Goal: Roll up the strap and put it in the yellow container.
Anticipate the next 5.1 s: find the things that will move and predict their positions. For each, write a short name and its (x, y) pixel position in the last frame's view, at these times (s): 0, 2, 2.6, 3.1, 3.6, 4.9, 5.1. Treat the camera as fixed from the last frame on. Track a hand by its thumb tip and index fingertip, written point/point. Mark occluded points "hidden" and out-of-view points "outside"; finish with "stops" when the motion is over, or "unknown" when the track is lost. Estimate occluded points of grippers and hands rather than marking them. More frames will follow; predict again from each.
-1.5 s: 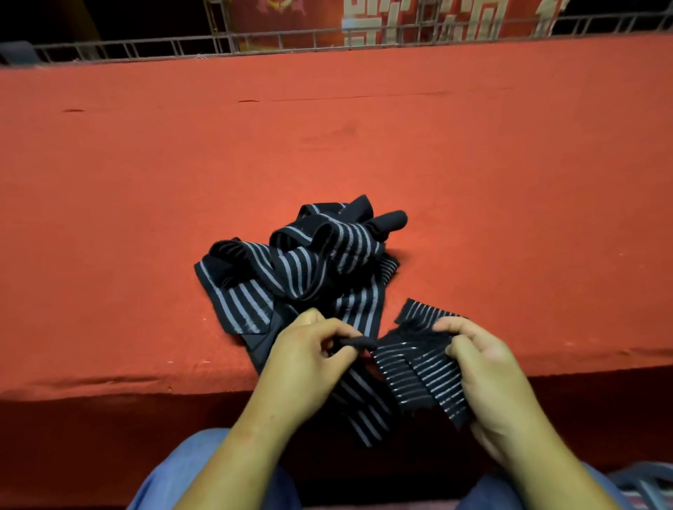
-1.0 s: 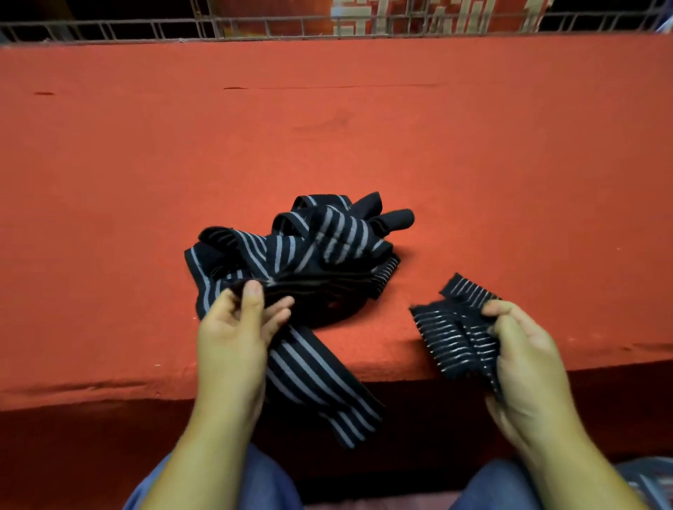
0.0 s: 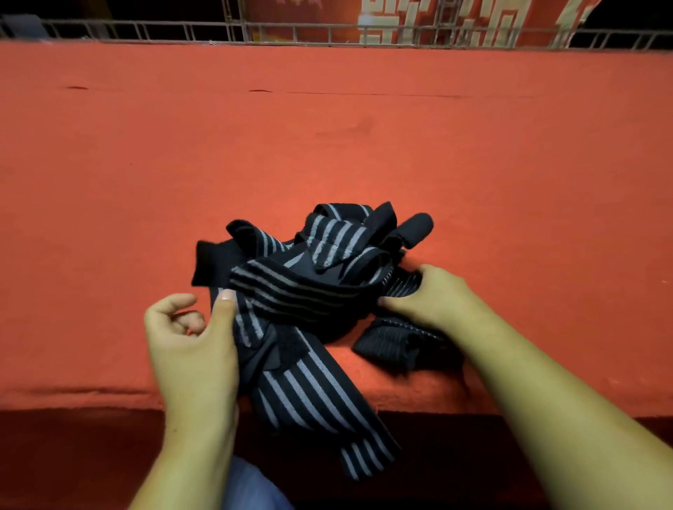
black strap with thin white stripes: (405, 339) (439, 416) (401, 462) (404, 444) (373, 414) (420, 454) (422, 462)
left hand: (219, 286)/(193, 295) (401, 384)/(418, 367) (404, 362)/(419, 369) (359, 341)/(377, 337) (362, 362)/(384, 362) (366, 345)/(370, 339) (339, 330)/(354, 342)
right hand: (374, 299)/(399, 293) (450, 388)/(437, 374) (411, 423)/(391, 421) (417, 421)/(403, 392) (488, 365)/(461, 329) (430, 403)/(436, 414) (452, 379)/(439, 364)

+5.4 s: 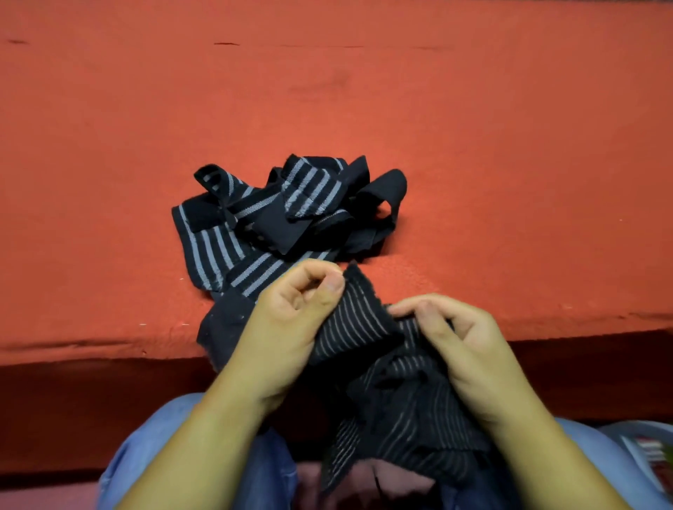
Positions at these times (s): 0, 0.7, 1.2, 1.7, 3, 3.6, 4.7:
black strap with thin white stripes: (389, 379) (426, 346) (432, 340) (419, 329) (395, 350) (397, 344) (374, 346)
left hand: (346, 279)/(350, 287) (397, 351)/(403, 320) (414, 374)/(429, 320) (407, 362)/(401, 364) (376, 316)/(382, 288) (371, 301)/(372, 291) (343, 283)/(342, 256)
right hand: (406, 301)/(390, 308) (449, 284)/(447, 267) (452, 285)/(444, 272) (430, 296)/(441, 246) (416, 305)/(394, 314) (428, 289)/(413, 300) (400, 314)/(367, 332)

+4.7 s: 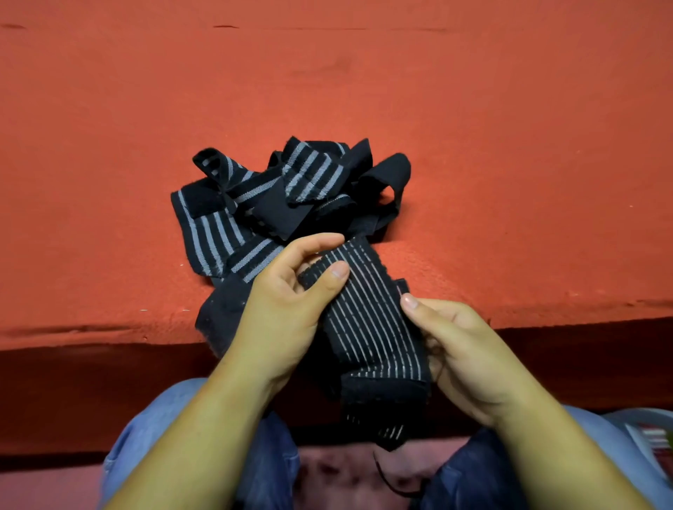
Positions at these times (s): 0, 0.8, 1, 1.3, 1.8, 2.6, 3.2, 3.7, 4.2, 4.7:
black strap with thin white stripes: (376, 331) (379, 333) (378, 338) (378, 340) (386, 334) (425, 321) (389, 328) stops
left hand: (346, 268)/(344, 241) (374, 295)/(376, 284) (376, 298)/(377, 289) (378, 303)/(374, 288) (370, 282)/(353, 314) (398, 312)/(391, 318) (373, 286)/(378, 289) (366, 277)/(380, 268) (370, 297)/(385, 288) (379, 295)/(384, 294)
right hand: (403, 299)/(370, 317) (411, 293)/(375, 286) (408, 296)/(372, 285) (398, 290)/(373, 295) (412, 291)/(384, 286) (460, 259)/(425, 259) (410, 289)/(383, 284) (401, 302)/(379, 298) (422, 288)/(389, 288) (407, 292)/(380, 291)

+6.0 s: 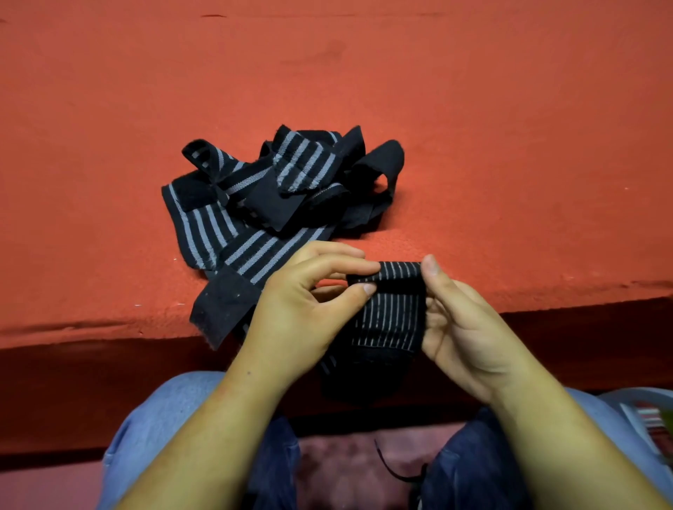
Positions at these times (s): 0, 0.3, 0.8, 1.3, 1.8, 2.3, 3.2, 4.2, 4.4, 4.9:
left hand: (371, 288)/(379, 266) (375, 280)/(381, 260) (374, 288)/(377, 273) (365, 277)/(370, 258) (372, 294)/(382, 267) (366, 275)/(380, 271) (367, 278)/(375, 270) (375, 277)/(370, 251) (369, 284)/(371, 259) (371, 289)/(375, 266)
right hand: (420, 266)/(378, 280) (409, 274)/(379, 276) (401, 273)/(377, 274) (399, 274)/(365, 303) (413, 266)/(372, 289) (408, 278)/(379, 279) (408, 271)/(373, 280) (408, 277)/(378, 276) (402, 276)/(378, 275) (405, 270)/(383, 274)

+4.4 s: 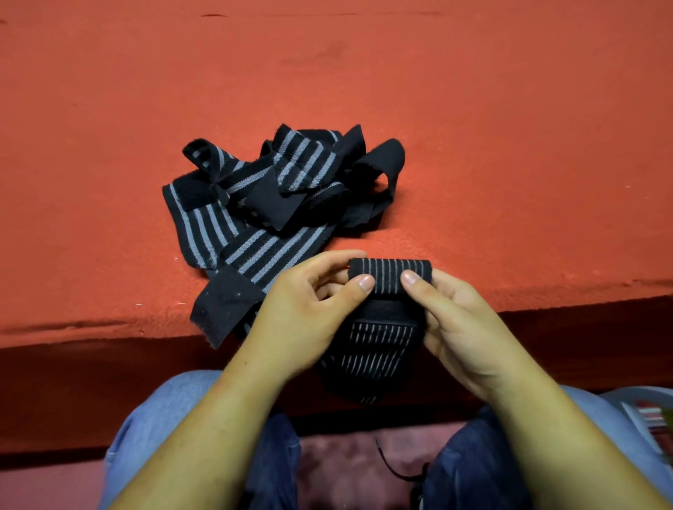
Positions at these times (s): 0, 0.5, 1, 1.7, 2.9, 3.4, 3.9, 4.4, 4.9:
left hand: (369, 283)/(371, 258) (372, 287)/(376, 265) (369, 278)/(370, 249) (369, 294)/(374, 265) (382, 276)/(372, 228) (372, 278)/(378, 259) (366, 276)/(370, 249) (361, 270)/(366, 248) (369, 280)/(371, 250)
right hand: (403, 275)/(379, 274) (405, 269)/(383, 273) (415, 263)/(369, 277) (414, 269)/(377, 277) (399, 267)/(374, 270) (409, 263)/(381, 268) (414, 263)/(371, 268) (406, 268)/(365, 283) (421, 257)/(380, 278)

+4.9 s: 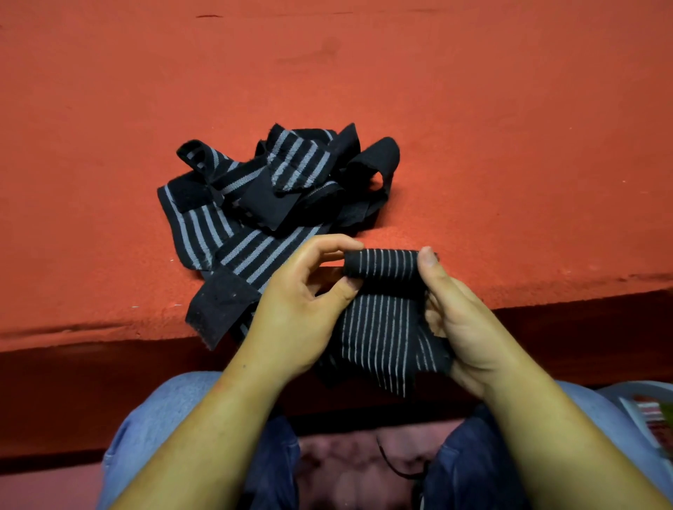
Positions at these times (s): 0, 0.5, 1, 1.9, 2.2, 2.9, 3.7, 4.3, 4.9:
black strap with thin white stripes: (383, 303) (399, 287) (405, 285) (419, 270) (417, 268) (385, 298) (379, 296) (383, 299) (388, 294)
left hand: (365, 279)/(366, 250) (352, 275)/(374, 276) (389, 316)/(398, 279) (376, 306)/(374, 315) (340, 257)/(379, 274) (365, 270)/(374, 257) (354, 256)/(367, 249) (367, 273)/(377, 247) (368, 272)/(373, 249)
right hand: (416, 255)/(375, 277) (428, 258)/(410, 254) (417, 260)/(395, 247) (451, 243)/(439, 224) (443, 248)/(425, 229) (410, 271)/(382, 252) (390, 273)/(376, 262) (383, 276)/(373, 268) (400, 263)/(377, 259)

